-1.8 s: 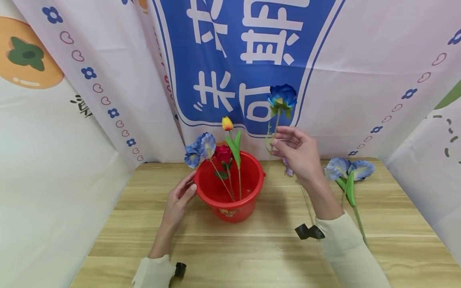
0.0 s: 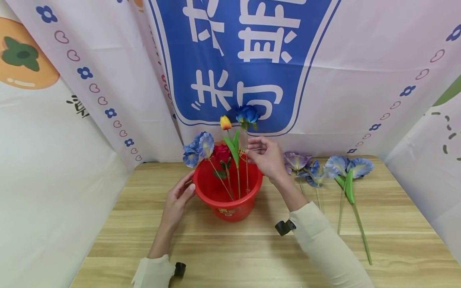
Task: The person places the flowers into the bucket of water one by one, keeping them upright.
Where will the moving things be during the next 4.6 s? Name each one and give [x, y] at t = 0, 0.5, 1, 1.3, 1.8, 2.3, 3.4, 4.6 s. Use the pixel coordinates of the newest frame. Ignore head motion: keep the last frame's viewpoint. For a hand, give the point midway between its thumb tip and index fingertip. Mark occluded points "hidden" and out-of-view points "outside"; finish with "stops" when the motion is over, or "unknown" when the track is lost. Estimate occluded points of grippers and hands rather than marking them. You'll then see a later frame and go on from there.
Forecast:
dark blue rose: [247, 117] [234, 122] [224, 130] stops
right hand: [240, 147] [230, 154] [225, 158] [234, 158] [263, 159] [291, 164] [316, 174] [311, 190]

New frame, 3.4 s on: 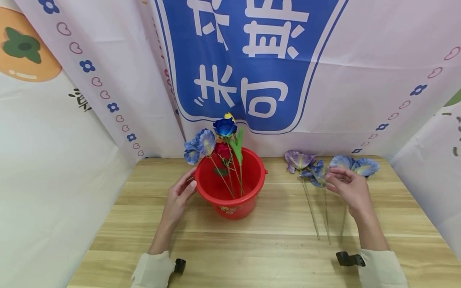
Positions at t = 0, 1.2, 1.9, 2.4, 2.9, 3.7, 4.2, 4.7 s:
light blue iris: [316, 174] [320, 172] [322, 161] [316, 152] [304, 141] [265, 106] [253, 101] [248, 122]
right hand: [320, 174] [314, 189] [316, 180] [312, 174] [297, 163] [259, 132] [246, 127] [245, 144]

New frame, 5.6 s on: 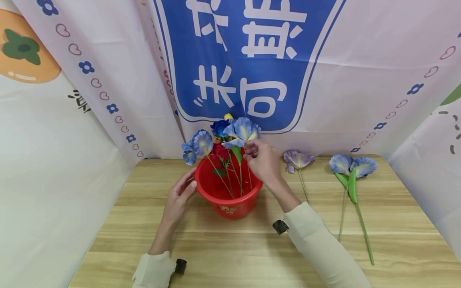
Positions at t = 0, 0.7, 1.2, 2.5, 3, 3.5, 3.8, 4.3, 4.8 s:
right hand: [238, 151] [236, 153] [242, 151] [267, 159] [291, 163] [299, 169] [300, 172] [299, 181] [298, 184]

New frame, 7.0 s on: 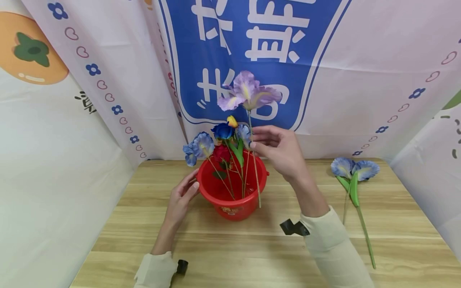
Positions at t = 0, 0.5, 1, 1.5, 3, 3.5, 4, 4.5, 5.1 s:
purple iris: [248, 94] [220, 95] [201, 100] [204, 121] [206, 133] stops
right hand: [245, 138] [223, 136] [211, 137] [212, 152] [244, 162] [265, 164] [284, 167] [312, 172] [336, 179]

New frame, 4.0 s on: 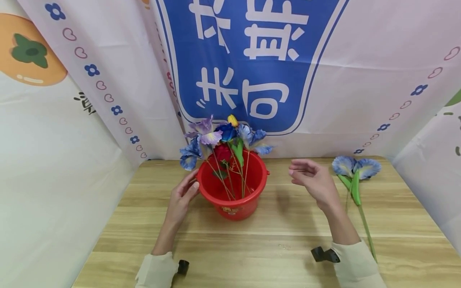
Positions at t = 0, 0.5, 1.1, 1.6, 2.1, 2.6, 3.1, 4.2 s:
light blue iris: [356, 167] [356, 167] [356, 167] [356, 167] [356, 167] [355, 166] [351, 164] [361, 141]
right hand: [284, 167] [313, 171] [337, 178] [342, 185] [345, 188] [343, 192] [340, 191] [343, 174]

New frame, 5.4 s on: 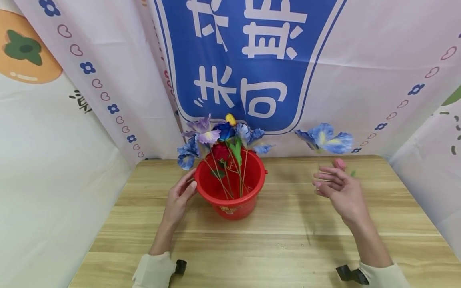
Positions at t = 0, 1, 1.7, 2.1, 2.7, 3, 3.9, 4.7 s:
light blue iris: [325, 140] [297, 124] [270, 97] [259, 81] [235, 94] [232, 105] [234, 116] [234, 116]
right hand: [312, 176] [283, 164] [259, 141] [247, 127] [230, 133] [229, 139] [232, 150] [269, 154]

